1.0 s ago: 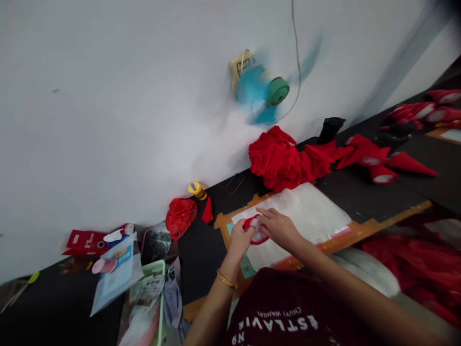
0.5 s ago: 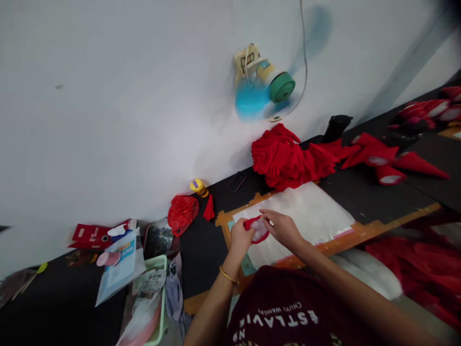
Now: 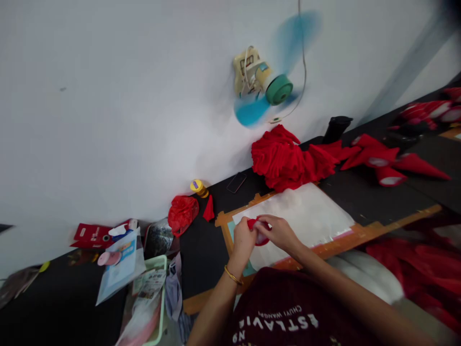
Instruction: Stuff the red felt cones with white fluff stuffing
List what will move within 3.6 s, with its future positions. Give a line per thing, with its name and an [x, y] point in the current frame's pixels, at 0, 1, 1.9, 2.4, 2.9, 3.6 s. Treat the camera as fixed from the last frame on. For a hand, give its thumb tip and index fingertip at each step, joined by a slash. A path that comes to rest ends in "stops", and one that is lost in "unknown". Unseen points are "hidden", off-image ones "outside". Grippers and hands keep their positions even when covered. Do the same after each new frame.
stuffed red felt cone: [258, 231] [258, 232] [247, 226] [249, 222] [238, 227] [240, 222]
left hand: [255, 227]/[254, 224] [253, 227]/[253, 223] [235, 215]/[245, 213] [234, 212]/[244, 213] [239, 225]/[237, 214] [233, 213]/[237, 211]
right hand: [261, 224]/[256, 223] [262, 226]/[256, 224] [262, 224]/[257, 222] [256, 234]/[251, 232] [251, 241]/[245, 237] [244, 236]/[251, 245]

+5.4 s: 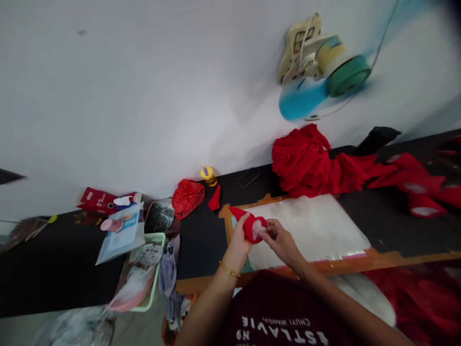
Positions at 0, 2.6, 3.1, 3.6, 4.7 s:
red felt cone: [215, 200] [215, 200] [214, 202] [224, 214] [249, 245]
left hand: [249, 212]/[249, 215] [254, 243]/[252, 242] [212, 210]/[211, 205] [220, 209]/[219, 212] [243, 239]/[245, 239]

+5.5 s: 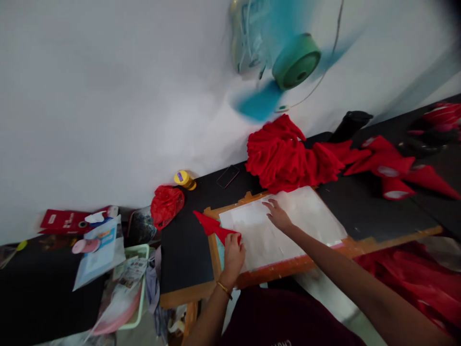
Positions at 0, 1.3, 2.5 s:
right hand: [271, 215]/[263, 206] [258, 244]/[259, 243] [242, 242]/[241, 238]

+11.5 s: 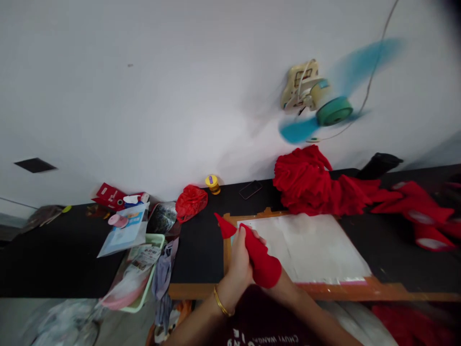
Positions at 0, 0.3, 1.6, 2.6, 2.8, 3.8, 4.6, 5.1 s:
red felt cone: [261, 259] [257, 254] [253, 241] [256, 249] [246, 240] stops
white fluff stuffing: hidden hidden hidden [267, 239] [270, 246] [271, 246] [274, 245] [269, 238]
left hand: [244, 225]/[251, 233] [240, 224]/[246, 227] [267, 240]/[260, 235] [265, 238]/[261, 245] [273, 243]/[267, 248] [273, 245]/[271, 242] [271, 247]/[268, 246] [278, 248]/[270, 231]

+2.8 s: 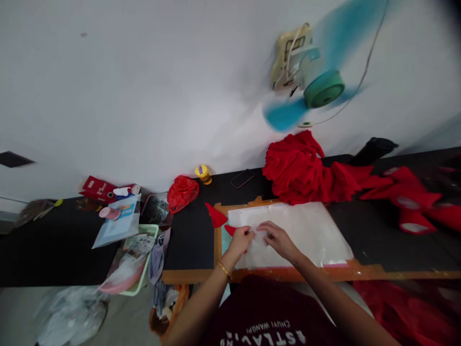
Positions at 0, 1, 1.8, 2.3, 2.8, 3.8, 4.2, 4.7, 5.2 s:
white fluff stuffing: [256, 235] [256, 236] [259, 235] [255, 228] [253, 232] [247, 233] [240, 228] [252, 228] [252, 228]
left hand: [258, 233]/[253, 238] [259, 234]/[257, 232] [256, 237]/[254, 236] [262, 238]/[256, 221] [260, 235]/[257, 230] [255, 232]/[253, 233] [248, 223]/[246, 226] [258, 227]/[254, 221] [258, 231]/[254, 226]
right hand: [267, 239]/[257, 230] [262, 242]/[258, 232] [260, 234]/[259, 231] [262, 234]/[260, 222] [262, 229]/[263, 231] [263, 230]/[260, 228] [265, 226]/[263, 222] [260, 235]/[259, 226] [263, 230]/[262, 234]

